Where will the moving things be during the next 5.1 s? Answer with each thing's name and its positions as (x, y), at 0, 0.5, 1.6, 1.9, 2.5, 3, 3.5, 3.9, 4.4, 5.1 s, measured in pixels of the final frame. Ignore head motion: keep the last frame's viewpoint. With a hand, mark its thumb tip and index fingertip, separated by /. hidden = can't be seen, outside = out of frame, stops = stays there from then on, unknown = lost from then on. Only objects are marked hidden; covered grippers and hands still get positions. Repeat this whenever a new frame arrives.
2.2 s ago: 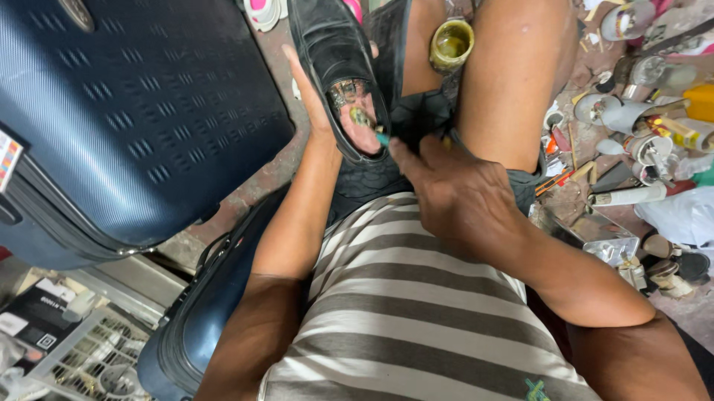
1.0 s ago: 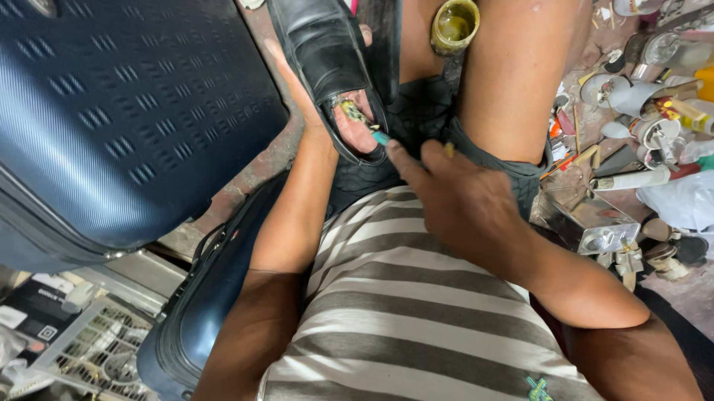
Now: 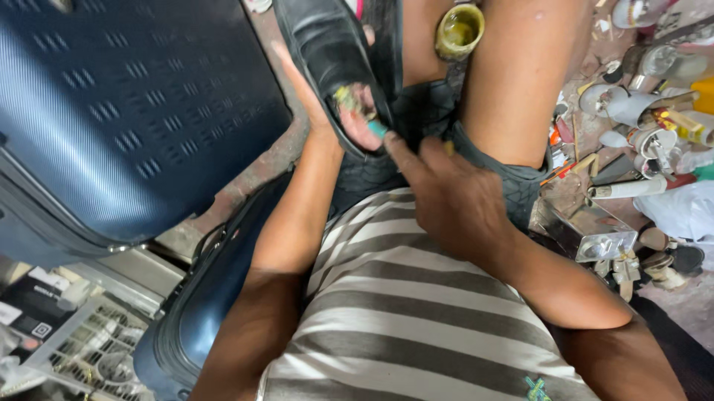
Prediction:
black leather loafer: (332, 62) (331, 66) (336, 62) (332, 66) (350, 69) (347, 52) (362, 71) (380, 53) (374, 36) (367, 43)
teal glue toothbrush: (379, 129) (473, 103) (394, 132) (388, 135) (379, 119) (438, 119) outside (475, 154) (411, 147) (407, 151)
black and green insole: (386, 42) (383, 46) (386, 38) (381, 45) (405, 28) (407, 39) (424, 51) (448, 45) (433, 2) (429, 12)
left hand: (270, 41)/(334, 22) (270, 42)/(330, 25) (272, 40)/(340, 21) (267, 43)/(335, 26) (288, 38)/(360, 26) (291, 26)/(370, 23) (297, 59)/(370, 16) (305, 37)/outside (311, 26)/(379, 12) (317, 35)/outside
right hand: (426, 189)/(394, 140) (513, 142)/(498, 119) (443, 175)/(410, 141) (443, 175)/(403, 141) (413, 109)/(385, 110) (504, 125)/(468, 111) outside (459, 160)/(446, 144) (418, 167)/(415, 162) (419, 173)/(419, 153)

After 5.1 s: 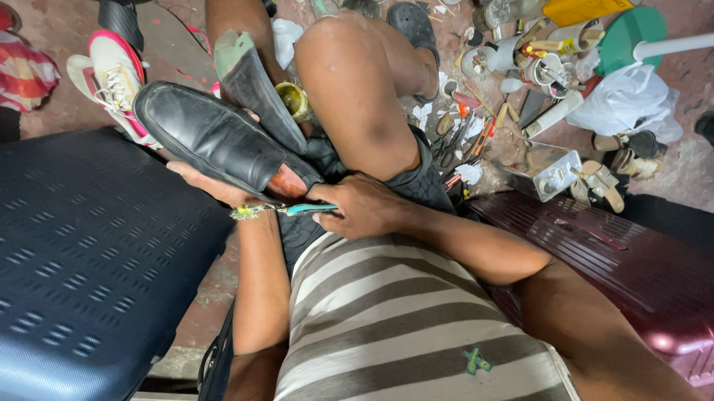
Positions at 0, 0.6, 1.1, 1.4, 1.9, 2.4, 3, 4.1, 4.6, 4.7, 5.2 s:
black leather loafer: (223, 143) (203, 154) (202, 140) (192, 131) (204, 123) (233, 173) (173, 180) (172, 184) (177, 183) (176, 186) (197, 190)
teal glue toothbrush: (299, 209) (499, 36) hidden hidden hidden hidden hidden hidden hidden hidden hidden
black and green insole: (257, 91) (245, 97) (237, 82) (243, 78) (255, 67) (253, 124) (132, 151) (284, 231) (236, 152) (228, 142) (221, 214)
left hand: (173, 166)/(178, 126) (177, 137)/(212, 115) (204, 108)/(221, 115) (209, 118)/(231, 102) (175, 135)/(221, 91) (150, 185)/(194, 127) (119, 201)/(154, 156) (118, 209)/(158, 155) (115, 199)/(170, 155) (119, 202)/(171, 160) (132, 192)/(197, 162)
right hand: (319, 221)/(311, 204) (510, 69)/(485, 71) outside unknown

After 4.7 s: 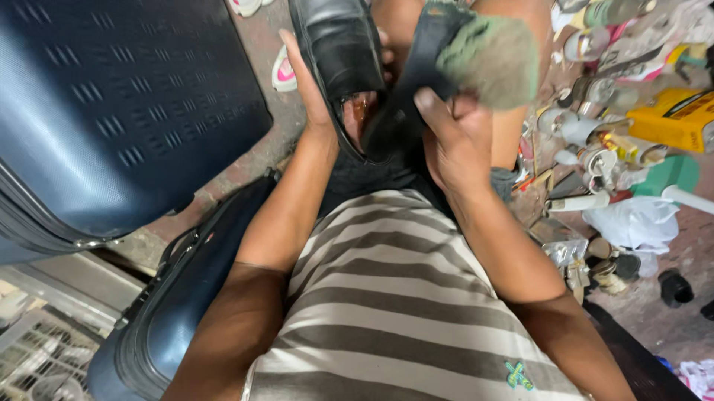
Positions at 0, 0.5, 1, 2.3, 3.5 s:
black leather loafer: (344, 65) (355, 82) (361, 88) (326, 84) (377, 89)
black and green insole: (437, 61) (380, 120) (368, 128) (341, 155) (387, 147)
left hand: (283, 38)/(364, 38) (300, 39)/(379, 58) (309, 41)/(388, 65) (264, 58)/(343, 49) (323, 59)/(395, 64)
right hand: (413, 100)/(425, 86) (378, 131)/(388, 117) (394, 141)/(386, 129) (373, 145)/(347, 121) (419, 127)/(396, 115)

